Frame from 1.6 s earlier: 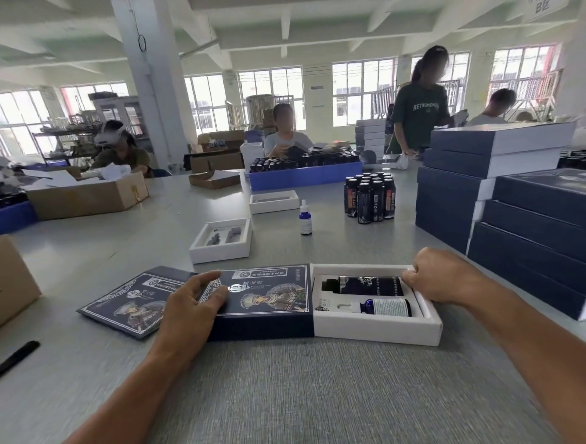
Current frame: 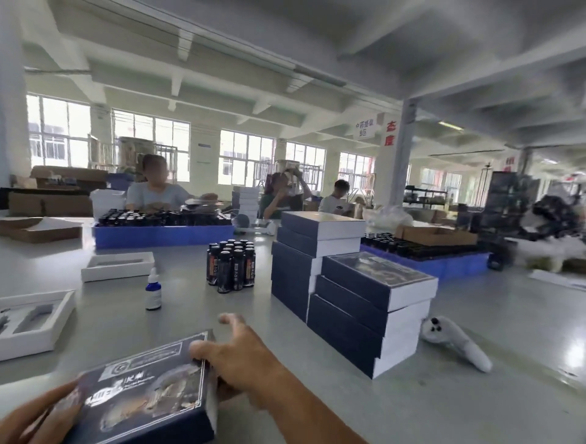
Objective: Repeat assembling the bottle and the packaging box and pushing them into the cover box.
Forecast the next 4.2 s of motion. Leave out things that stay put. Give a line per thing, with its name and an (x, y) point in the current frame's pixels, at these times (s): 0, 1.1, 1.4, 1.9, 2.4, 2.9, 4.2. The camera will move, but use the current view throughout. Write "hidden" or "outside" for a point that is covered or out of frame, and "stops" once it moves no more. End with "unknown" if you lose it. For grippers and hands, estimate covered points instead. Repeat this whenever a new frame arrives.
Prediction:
white packaging tray: (29, 322) (29, 322) (29, 322) (11, 320) (85, 318) (101, 325) (125, 372)
blue dropper bottle: (153, 292) (153, 292) (153, 292) (153, 292) (153, 284) (177, 292) (114, 382)

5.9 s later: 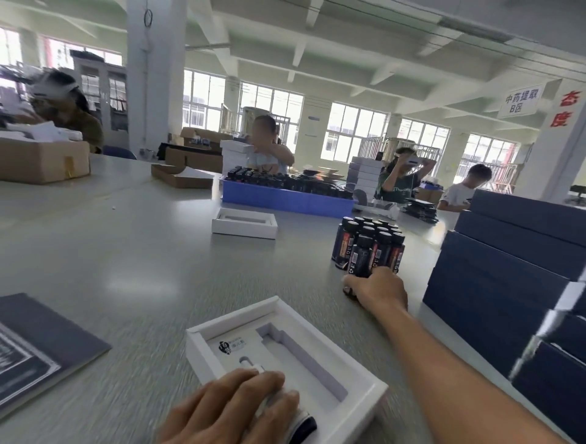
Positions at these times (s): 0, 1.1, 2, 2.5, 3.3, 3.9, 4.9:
navy printed cover box: (38, 348) (38, 348) (85, 332) (149, 344) (143, 325) (128, 335) (206, 359)
white packaging tray: hidden (276, 422) (271, 426) outside (289, 443) outside outside
tall black bottle: hidden (307, 383) (289, 407) (291, 426) (307, 408) (315, 423) outside

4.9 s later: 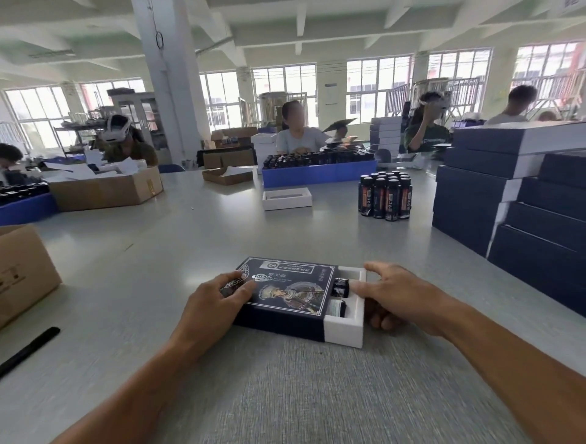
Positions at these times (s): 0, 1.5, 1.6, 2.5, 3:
navy printed cover box: (282, 296) hidden hidden hidden outside

